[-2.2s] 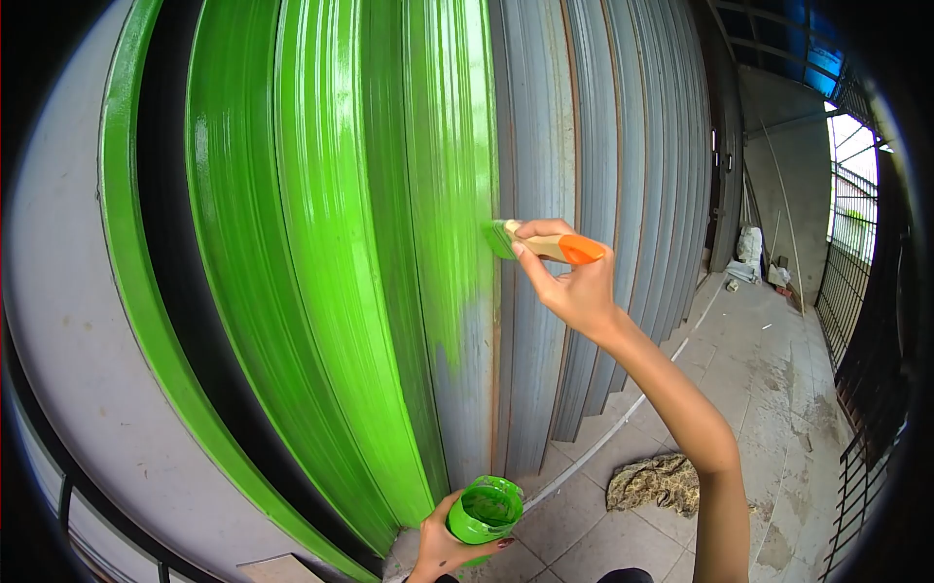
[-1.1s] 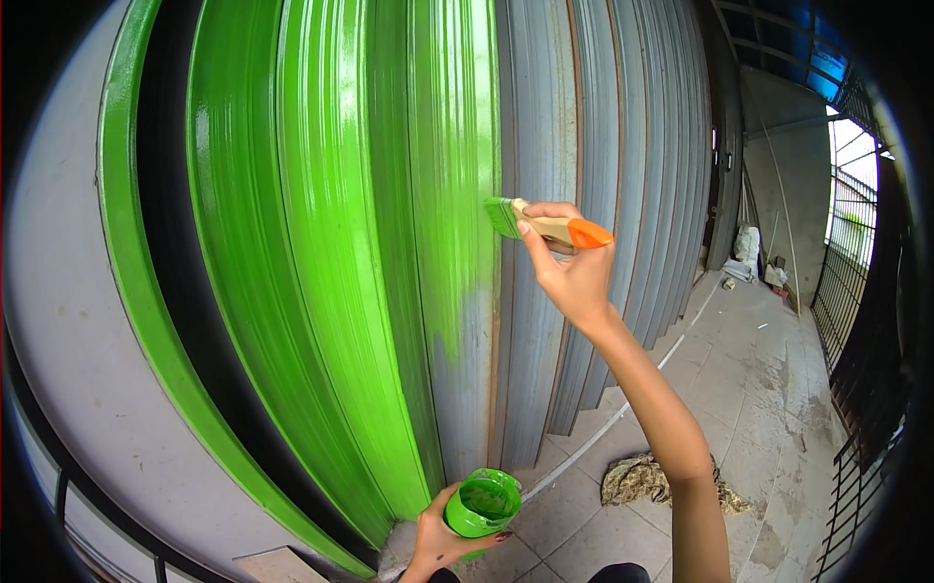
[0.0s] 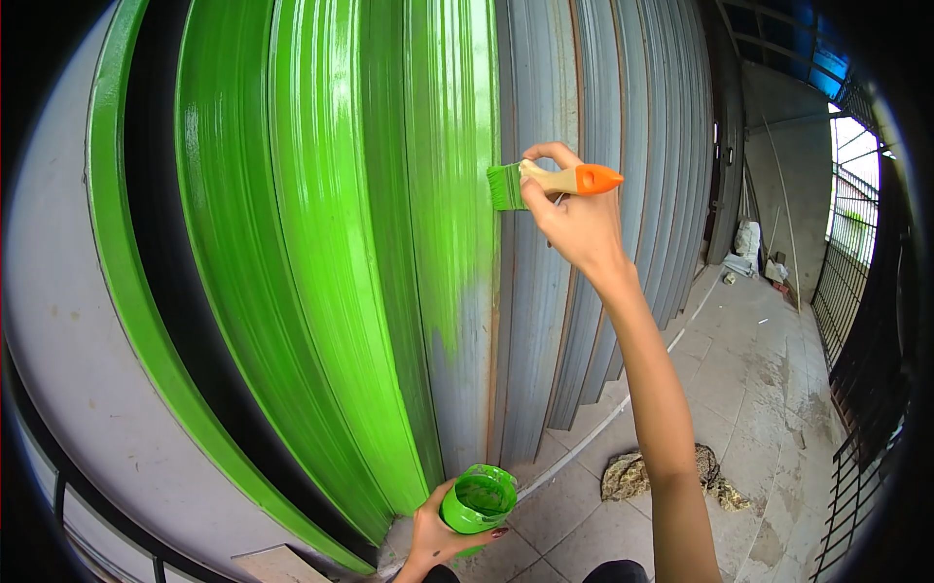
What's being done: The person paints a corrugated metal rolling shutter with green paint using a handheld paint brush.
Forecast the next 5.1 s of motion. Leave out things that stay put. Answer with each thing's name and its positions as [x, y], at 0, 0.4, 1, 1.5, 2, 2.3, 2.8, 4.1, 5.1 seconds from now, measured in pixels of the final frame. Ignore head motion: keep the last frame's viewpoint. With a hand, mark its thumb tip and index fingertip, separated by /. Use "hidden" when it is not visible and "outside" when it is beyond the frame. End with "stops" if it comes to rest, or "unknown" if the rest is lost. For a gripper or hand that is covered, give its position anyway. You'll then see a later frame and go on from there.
paint brush with orange-tipped wooden handle: [549, 181] [554, 234] [546, 237] [539, 302] [533, 315] [539, 264] [533, 252] [562, 497] [503, 524]
right hand: [527, 181]/[527, 168] [528, 227]/[530, 231] [524, 231]/[524, 239] [519, 300]/[519, 304] [517, 309]/[517, 315] [516, 263]/[517, 269] [516, 247]/[517, 253] [550, 509]/[538, 494] [504, 532]/[490, 525]

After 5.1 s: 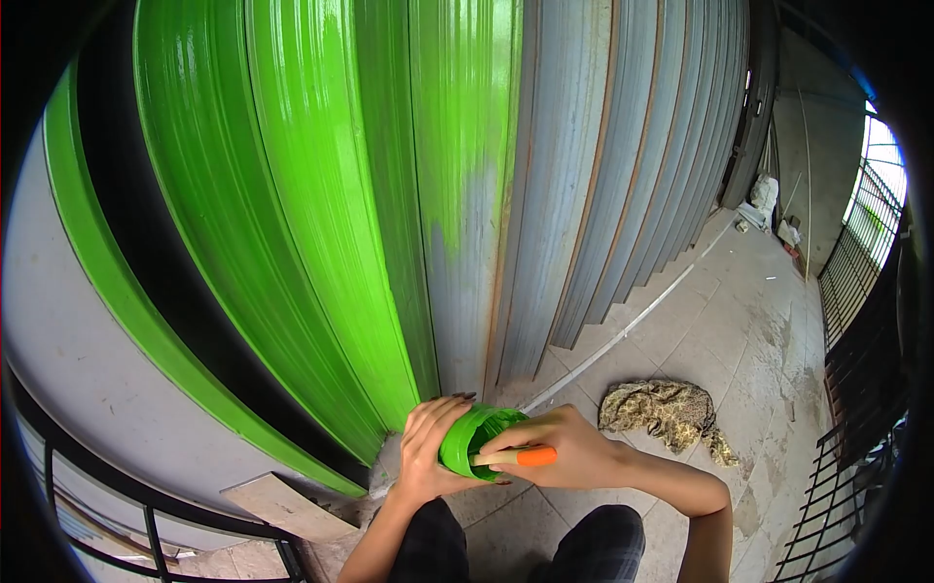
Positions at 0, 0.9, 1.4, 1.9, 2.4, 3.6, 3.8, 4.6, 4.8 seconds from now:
paint brush with orange-tipped wooden handle: [502, 458] [504, 289] [478, 295] [513, 273] [489, 441] [530, 389] [553, 307] [472, 318] [483, 183]
small green paint can: [479, 443] [444, 411] [439, 416] [445, 421] [463, 441] [459, 421] [450, 413] [450, 420] [454, 421]
left hand: [500, 468]/[467, 406] [474, 441]/[414, 391] [468, 448]/[414, 393] [475, 455]/[422, 393] [492, 467]/[444, 404] [483, 451]/[430, 390] [478, 445]/[419, 391] [479, 454]/[425, 396] [482, 454]/[428, 397]
right hand: [502, 467]/[487, 458] [498, 299]/[496, 277] [479, 300]/[469, 288] [491, 292]/[481, 265] [484, 454]/[472, 439] [535, 380]/[538, 369] [550, 307]/[555, 293] [474, 328]/[478, 325] [488, 191]/[488, 184]

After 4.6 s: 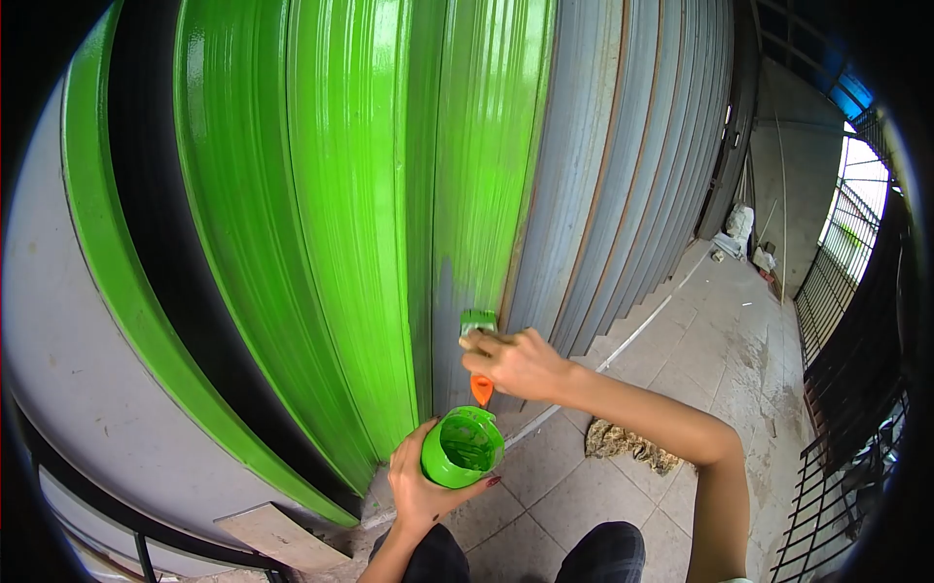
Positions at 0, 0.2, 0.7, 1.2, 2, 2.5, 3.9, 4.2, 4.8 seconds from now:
paint brush with orange-tipped wooden handle: [480, 351] [508, 226] [499, 306] [489, 383] [470, 384] [450, 374] [445, 395] [475, 241] [490, 350]
small green paint can: [461, 447] [465, 448] [464, 452] [429, 457] [426, 472] stops
left hand: [489, 478]/[436, 425] [492, 478]/[439, 426] [486, 479]/[439, 427] [464, 489]/[409, 430] [462, 500]/[408, 445] stops
right hand: [482, 360]/[486, 358] [512, 234]/[514, 228] [512, 315]/[503, 312] [492, 392]/[491, 390] [476, 388]/[469, 384] [454, 383]/[452, 382] [452, 398]/[447, 396] [482, 237]/[476, 231] [496, 357]/[489, 355]

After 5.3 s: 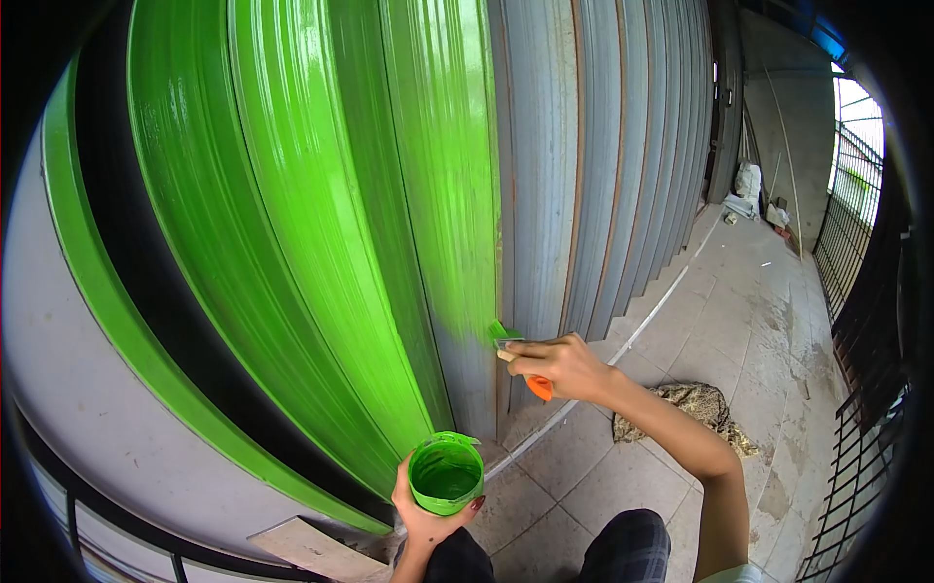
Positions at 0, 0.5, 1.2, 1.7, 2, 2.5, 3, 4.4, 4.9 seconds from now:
paint brush with orange-tipped wooden handle: [518, 359] [525, 339] [535, 292] [539, 319] [535, 329] [546, 327] [526, 363] hidden [575, 368]
small green paint can: [447, 474] [465, 489] [466, 487] [467, 484] [468, 483] [476, 481] [469, 482] hidden [453, 437]
left hand: [481, 497]/[427, 450] [499, 514]/[450, 470] [499, 509]/[452, 467] unknown
right hand: [524, 363]/[526, 369] [531, 336]/[530, 341] [525, 295]/[528, 292] [529, 319]/[532, 317] [525, 331]/[530, 328] [534, 329]/[539, 327] [521, 368]/[525, 366] unknown

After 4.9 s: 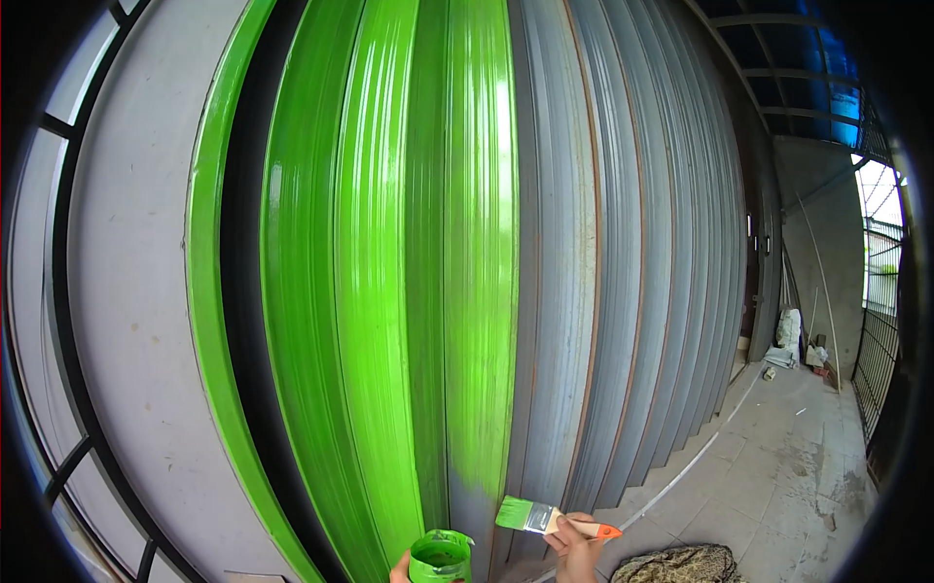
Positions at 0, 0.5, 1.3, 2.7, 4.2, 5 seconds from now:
paint brush with orange-tipped wooden handle: [556, 522] [571, 540] outside outside [519, 560] [529, 551]
small green paint can: [441, 558] [457, 560] [460, 569] [472, 577] [480, 571] [473, 565]
left hand: outside/[431, 556] outside/[440, 538] outside/[464, 556] outside/[477, 558] outside/[474, 550] outside/[458, 546]
right hand: [560, 520]/[565, 514] [587, 549]/[588, 526] outside/[485, 582] outside/[487, 581] [513, 558]/[540, 539] [536, 546]/[555, 540]

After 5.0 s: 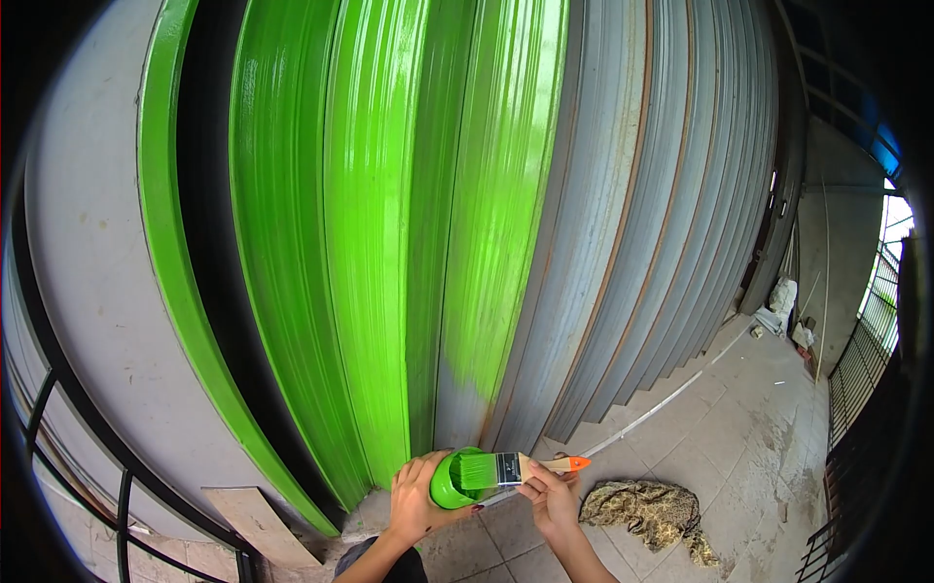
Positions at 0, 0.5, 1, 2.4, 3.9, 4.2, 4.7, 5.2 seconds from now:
paint brush with orange-tipped wooden handle: [522, 468] [537, 433] [448, 438] [440, 441] [441, 420] [451, 362] [449, 413] [464, 471]
small green paint can: [461, 480] [427, 470] [348, 477] [355, 482] stops
left hand: [472, 509]/[447, 455] [450, 502]/[413, 450] [381, 514]/[334, 451] [376, 515]/[346, 456] stops
right hand: [531, 464]/[551, 458] [554, 432]/[543, 424] [447, 442]/[442, 428] [442, 445]/[431, 436] [436, 418]/[441, 413] [444, 356]/[447, 349] [449, 415]/[445, 402] [465, 480]/[459, 470]

